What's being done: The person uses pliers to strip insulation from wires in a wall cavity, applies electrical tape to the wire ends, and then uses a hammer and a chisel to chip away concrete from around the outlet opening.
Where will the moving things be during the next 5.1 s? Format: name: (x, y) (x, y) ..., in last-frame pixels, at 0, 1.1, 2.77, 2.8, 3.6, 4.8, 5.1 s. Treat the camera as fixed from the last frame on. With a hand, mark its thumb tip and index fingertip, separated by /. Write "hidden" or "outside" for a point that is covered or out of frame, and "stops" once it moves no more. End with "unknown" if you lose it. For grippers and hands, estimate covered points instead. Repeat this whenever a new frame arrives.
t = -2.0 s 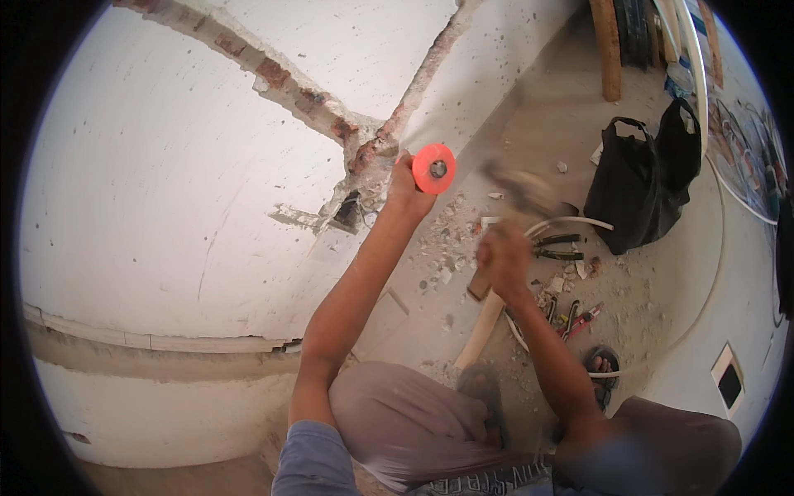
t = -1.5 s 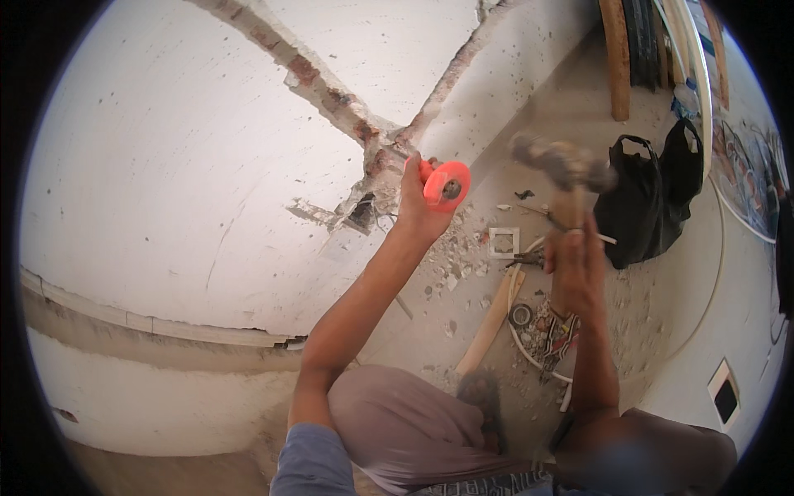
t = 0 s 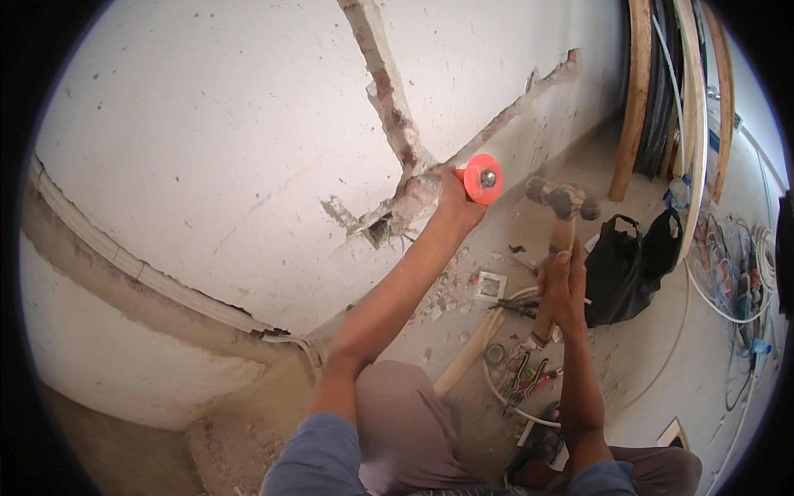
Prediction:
chisel with orange hand guard: (475, 179) (458, 139) (452, 153) (455, 158) (432, 166) (475, 182) (474, 207)
wooden-handled ball-peen hammer: (561, 242) (511, 179) (536, 203) (540, 205) (498, 219) (507, 246) (567, 257)
left hand: (452, 158)/(473, 153) (441, 134)/(456, 123) (431, 144)/(450, 133) (434, 147)/(453, 137) (424, 152)/(439, 144) (465, 162)/(477, 169) (462, 189)/(471, 196)
right hand: (568, 249)/(552, 241) (550, 165)/(540, 166) (531, 200)/(526, 205) (534, 199)/(529, 205) (493, 214)/(503, 203) (513, 253)/(525, 246) (560, 259)/(548, 253)

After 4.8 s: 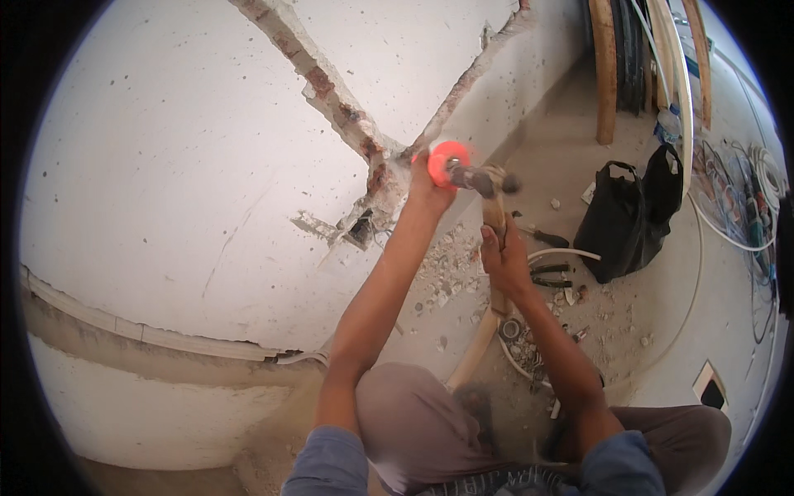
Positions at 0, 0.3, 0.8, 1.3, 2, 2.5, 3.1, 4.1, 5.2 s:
chisel with orange hand guard: (443, 162) (453, 190) (453, 220) (449, 314) (412, 376) stops
wooden-handled ball-peen hammer: (495, 223) (568, 225) (533, 271) (542, 290) (551, 317) (553, 316) (559, 323) stops
left hand: (434, 141)/(448, 144) (438, 168)/(449, 174) (448, 203)/(457, 209) (456, 320)/(451, 311) (388, 345)/(385, 339) (368, 242)/(376, 239) (362, 223)/(370, 218) (382, 234)/(384, 230) (373, 220)/(360, 221)
right hand: (504, 228)/(516, 216) (556, 227)/(542, 220) (526, 275)/(520, 268) (540, 297)/(548, 279) (547, 324)/(552, 303) (541, 311)/(548, 297) (519, 306)/(525, 299) (509, 309)/(512, 303) (507, 260)/(511, 254)

